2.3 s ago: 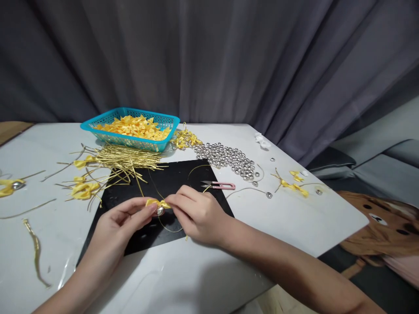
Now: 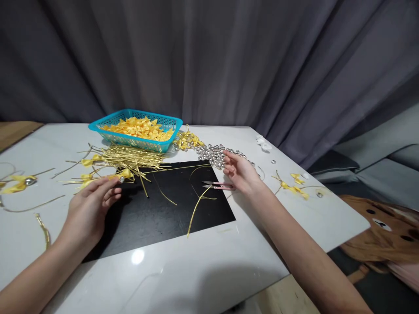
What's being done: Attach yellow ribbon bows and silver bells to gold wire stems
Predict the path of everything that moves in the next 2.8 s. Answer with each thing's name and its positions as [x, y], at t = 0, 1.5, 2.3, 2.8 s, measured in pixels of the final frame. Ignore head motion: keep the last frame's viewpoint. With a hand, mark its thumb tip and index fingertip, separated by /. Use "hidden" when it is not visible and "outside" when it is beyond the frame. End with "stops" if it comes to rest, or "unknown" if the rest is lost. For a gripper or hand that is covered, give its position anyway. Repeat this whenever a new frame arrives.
yellow ribbon bow with silver bell and gold cord: [124, 176] [159, 209] [162, 205] [158, 207]
left hand: [125, 176]/[117, 177] [166, 200]/[162, 202] [161, 204]/[157, 208] [157, 197]/[159, 204]
right hand: [225, 154]/[226, 153] [156, 206]/[165, 204] [150, 220]/[166, 216] [155, 211]/[167, 221]

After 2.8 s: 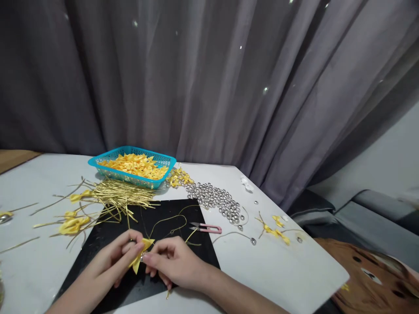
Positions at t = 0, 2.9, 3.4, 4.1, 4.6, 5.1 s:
yellow ribbon bow with silver bell and gold cord: [141, 252] [131, 249] stops
right hand: [138, 257]/[148, 269] [157, 243]/[164, 252] [153, 252]/[160, 254] [158, 244]/[170, 257] [158, 244]/[171, 256] [159, 243]/[174, 256]

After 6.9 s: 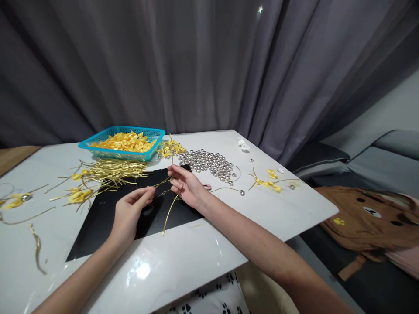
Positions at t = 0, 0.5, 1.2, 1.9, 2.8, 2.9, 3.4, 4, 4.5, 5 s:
gold wire stem: [162, 181] [151, 193] [151, 186] [156, 184] [148, 189] [149, 190] [148, 187] [147, 192] stops
left hand: [155, 189]/[152, 188] [143, 185]/[141, 182] [148, 187]/[142, 190] [146, 194]/[147, 185] [146, 183]/[146, 177] [146, 182]/[147, 176] [149, 186]/[154, 185] [137, 185]/[139, 194] [146, 197]/[145, 204] [150, 199]/[150, 206]
right hand: [170, 165]/[168, 169] [156, 183]/[154, 187] [154, 184]/[153, 188] [155, 183]/[160, 187] [148, 191]/[151, 193] [148, 192]/[151, 194] [150, 188]/[153, 188] [156, 181]/[158, 183] [148, 189]/[150, 190] [146, 194]/[149, 196]

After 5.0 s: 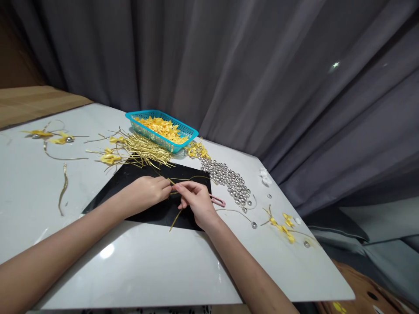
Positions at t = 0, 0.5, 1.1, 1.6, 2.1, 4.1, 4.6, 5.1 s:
yellow ribbon bow with silver bell and gold cord: [140, 184] [140, 184] [140, 184] [140, 184] [140, 184] [140, 184] [163, 191] [167, 194]
gold wire stem: [173, 185] [180, 182] [181, 186] [176, 190] [175, 191] [181, 186] [167, 199] [171, 199]
left hand: [169, 190]/[166, 196] [179, 180]/[178, 178] [179, 182]/[178, 186] [174, 185]/[177, 182] [175, 185]/[178, 183] [146, 180]/[145, 175] [163, 192]/[161, 191] [170, 193]/[172, 194]
right hand: [175, 185]/[173, 188] [184, 179]/[183, 180] [186, 179]/[185, 183] [179, 187]/[181, 193] [176, 189]/[178, 195] [184, 184]/[185, 188] [166, 199]/[167, 202] [169, 193]/[169, 197]

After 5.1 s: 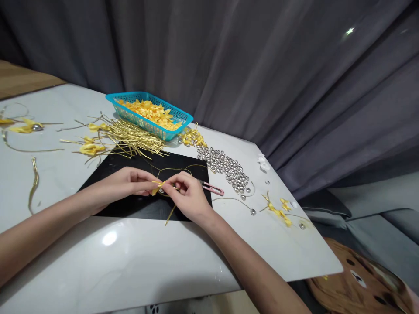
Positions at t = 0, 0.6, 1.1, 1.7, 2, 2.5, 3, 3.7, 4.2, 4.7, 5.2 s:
yellow ribbon bow with silver bell and gold cord: [158, 187] [159, 189] [157, 191] [158, 198] [155, 201] [153, 207] [153, 205] [155, 202] [157, 191] [156, 195] [158, 197]
gold wire stem: [164, 191] [166, 193] [165, 195] [167, 199] [166, 201] [164, 207] [165, 207] [163, 203] [161, 197] [159, 204] [159, 204]
left hand: [164, 185]/[165, 186] [163, 186]/[165, 187] [163, 187]/[163, 189] [165, 191]/[160, 197] [163, 196]/[157, 202] [162, 201]/[156, 207] [161, 198]/[155, 206] [162, 196]/[158, 203] [163, 188]/[164, 185] [165, 190]/[163, 191] [162, 191]/[157, 185]
right hand: [162, 185]/[162, 189] [162, 182]/[164, 184] [162, 182]/[164, 186] [158, 192]/[165, 191] [158, 196]/[163, 193] [155, 204]/[162, 199] [162, 198]/[161, 196] [161, 195]/[163, 197] [159, 187]/[164, 188] [158, 190]/[161, 194] [155, 194]/[163, 193]

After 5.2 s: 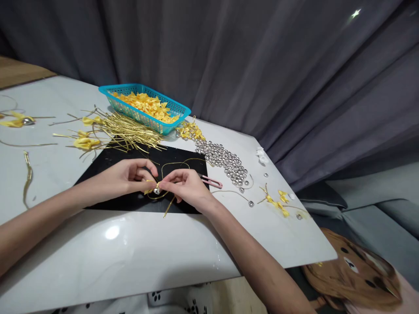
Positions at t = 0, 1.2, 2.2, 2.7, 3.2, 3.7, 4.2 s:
yellow ribbon bow with silver bell and gold cord: [154, 188] [153, 190] [152, 168] [157, 186] [157, 190] [156, 195] [154, 191]
gold wire stem: [157, 197] hidden [158, 183] hidden hidden hidden hidden
left hand: [160, 184]/[154, 178] [157, 192]/[159, 189] [153, 166]/[149, 156] [158, 187]/[159, 175] [158, 190]/[159, 179] [157, 191]/[159, 188] [156, 190]/[152, 187]
right hand: [152, 187]/[161, 185] [152, 195]/[161, 189] [162, 172]/[165, 174] [154, 182]/[162, 183] [152, 190]/[160, 187] [155, 189]/[159, 190] [151, 195]/[158, 186]

